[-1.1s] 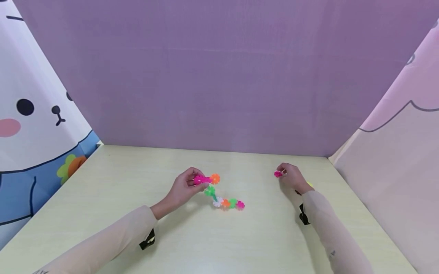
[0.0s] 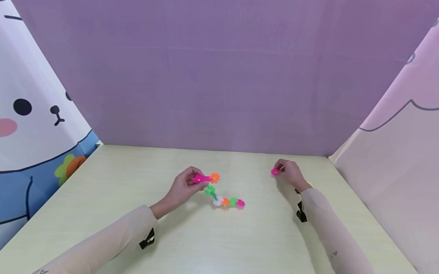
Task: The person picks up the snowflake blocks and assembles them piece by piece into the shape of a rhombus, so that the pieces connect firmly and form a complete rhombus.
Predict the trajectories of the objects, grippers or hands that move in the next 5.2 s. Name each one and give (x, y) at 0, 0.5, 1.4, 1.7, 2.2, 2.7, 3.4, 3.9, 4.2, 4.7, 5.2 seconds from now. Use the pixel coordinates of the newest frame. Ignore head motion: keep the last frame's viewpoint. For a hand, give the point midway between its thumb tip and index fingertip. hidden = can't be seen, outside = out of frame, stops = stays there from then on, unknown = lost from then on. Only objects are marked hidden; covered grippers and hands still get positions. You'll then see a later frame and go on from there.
pink snowflake block: (275, 172) (260, 170) (226, 174) (223, 174) (221, 174) (220, 175) stops
right hand: (274, 172) (261, 170) (229, 175) (225, 175) (224, 175) (222, 176) (219, 177) stops

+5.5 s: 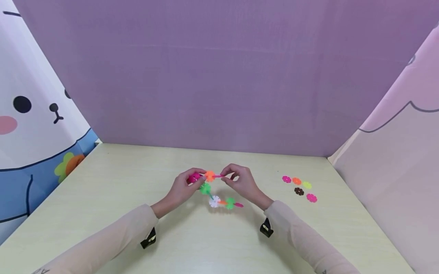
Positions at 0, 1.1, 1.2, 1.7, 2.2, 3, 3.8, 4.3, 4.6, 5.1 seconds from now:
pink snowflake block: (287, 179) (287, 179) (287, 179) (287, 179) (287, 178) (278, 176) (245, 180) (230, 178) (226, 177) (227, 176)
right hand: (220, 177) (278, 176) (280, 177) (285, 179) (284, 179) (278, 175) (244, 178) (230, 176) stops

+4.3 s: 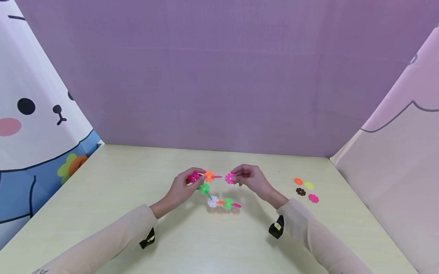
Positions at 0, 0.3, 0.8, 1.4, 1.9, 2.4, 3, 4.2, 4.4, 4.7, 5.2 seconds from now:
pink snowflake block: (230, 178) (227, 177) (227, 177) (226, 178) (225, 179) (224, 179) (223, 179) stops
right hand: (232, 176) (228, 175) (228, 175) (228, 176) (227, 177) (224, 177) (223, 177) stops

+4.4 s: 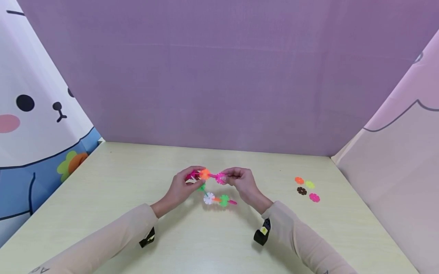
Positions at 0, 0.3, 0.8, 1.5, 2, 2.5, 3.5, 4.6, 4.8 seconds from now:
left hand: (204, 176) (204, 176) (204, 176) (202, 176) (203, 175) (205, 178) (210, 182) stops

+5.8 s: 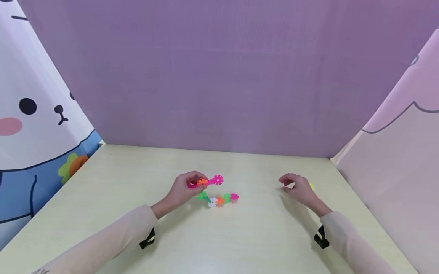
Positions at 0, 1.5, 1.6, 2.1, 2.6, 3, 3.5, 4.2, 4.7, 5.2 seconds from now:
brown snowflake block: hidden (302, 190) (299, 188) (276, 182) (252, 182) (238, 179) (230, 180) (227, 180) (225, 180) (223, 179)
right hand: (280, 185) (300, 189) (298, 186) (277, 181) (253, 182) (239, 179) (232, 180) (228, 181) (225, 181) (223, 182)

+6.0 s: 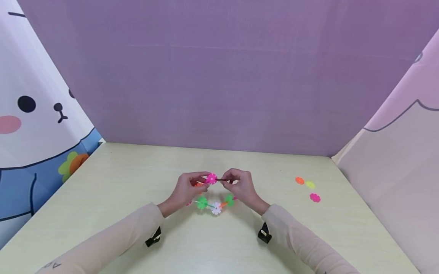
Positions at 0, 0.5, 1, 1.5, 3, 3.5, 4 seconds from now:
right hand: (220, 182) (219, 183) (219, 183) (218, 183) (290, 180) (297, 181) (298, 181)

